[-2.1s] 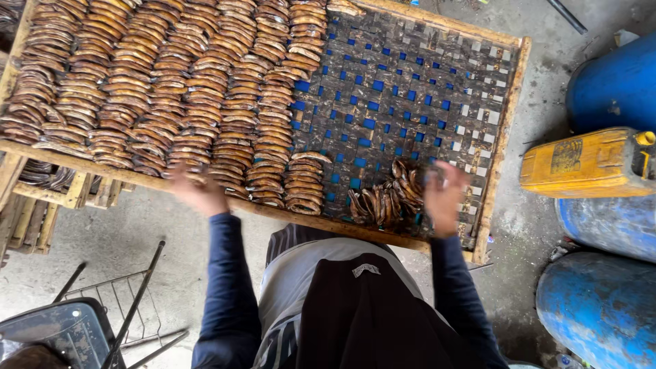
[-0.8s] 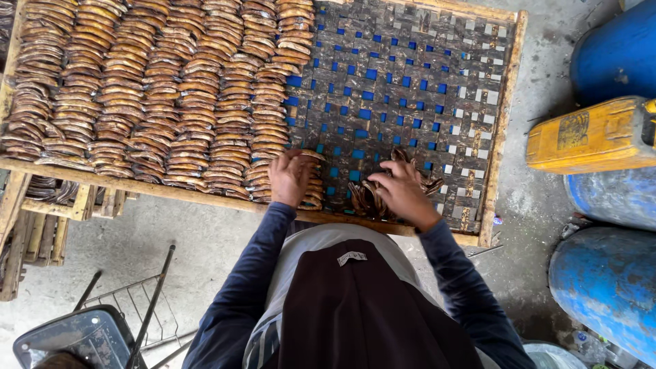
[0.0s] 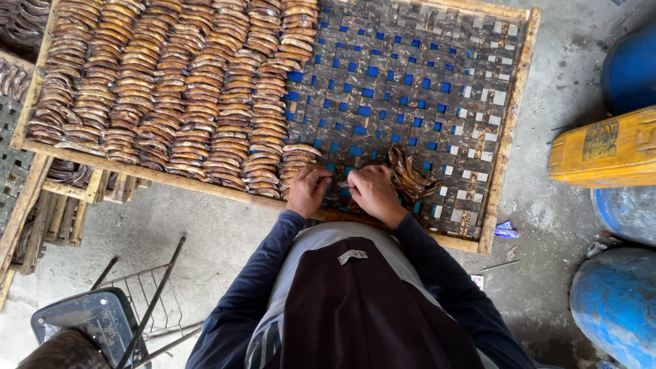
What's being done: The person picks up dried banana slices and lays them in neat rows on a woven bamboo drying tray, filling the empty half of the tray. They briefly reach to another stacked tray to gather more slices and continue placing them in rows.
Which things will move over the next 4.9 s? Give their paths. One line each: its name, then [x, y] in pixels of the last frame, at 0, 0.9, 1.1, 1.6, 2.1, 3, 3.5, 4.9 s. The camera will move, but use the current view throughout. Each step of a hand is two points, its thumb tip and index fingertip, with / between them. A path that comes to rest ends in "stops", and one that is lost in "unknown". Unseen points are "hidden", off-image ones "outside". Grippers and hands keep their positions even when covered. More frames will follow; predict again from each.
dried banana slice: hidden [314, 161] [314, 154] [315, 148] stops
dried banana slice: hidden hidden hidden hidden hidden [296, 137] [307, 141] [314, 138]
left hand: [329, 179]/[329, 173] [305, 161]/[304, 161] [304, 156]/[309, 157] [315, 152]/[318, 149] [315, 146]/[312, 139] [303, 141]/[301, 134] [303, 129]/[320, 126] [322, 143]/[323, 138]
right hand: [352, 189]/[355, 187] [329, 160]/[330, 157] [321, 162]/[319, 147] [320, 152]/[320, 141] [334, 151]/[335, 148] [339, 157]/[325, 148] [319, 148]/[322, 141] [327, 138]/[333, 121]

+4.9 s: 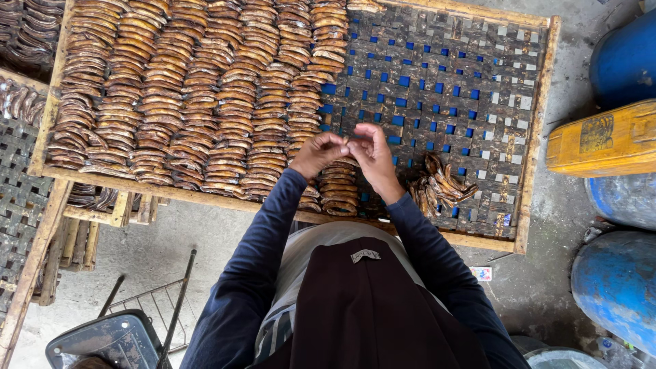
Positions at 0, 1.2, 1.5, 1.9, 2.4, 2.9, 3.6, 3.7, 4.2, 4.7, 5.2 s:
handful of dried banana slices: hidden hidden hidden hidden [414, 197] [417, 203] [357, 175] [356, 175] [345, 181] [311, 149] [327, 131]
dried banana slice: hidden hidden hidden hidden hidden hidden hidden hidden [359, 168] [347, 147] [343, 143]
left hand: [345, 150]/[345, 145] [324, 146]/[322, 146] [320, 151]/[325, 145] [343, 157]/[347, 153] [363, 176]/[365, 171] [381, 196]/[384, 182] [356, 161]/[374, 151] [354, 162]/[373, 151] [347, 164]/[360, 159] [333, 148]/[329, 145] [331, 143]/[324, 137]
right hand: [350, 146]/[356, 128] [347, 147]/[349, 147] [372, 150]/[369, 148] [397, 206]/[407, 180] [410, 211]/[413, 195] [415, 207]/[418, 200] [378, 174]/[375, 158] [374, 171]/[373, 158] [366, 171]/[371, 162] [362, 146]/[358, 141] [352, 141]/[355, 138]

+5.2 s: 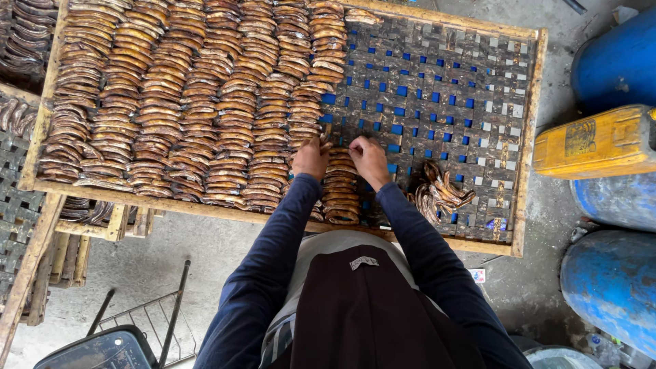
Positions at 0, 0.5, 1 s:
handful of dried banana slices: [324, 138] [325, 145] [316, 151]
left hand: [327, 150]/[321, 144] [327, 156]/[320, 148] [309, 133]/[322, 133]
right hand: [349, 148]/[352, 145] [355, 149]/[356, 148] [327, 157]/[330, 150]

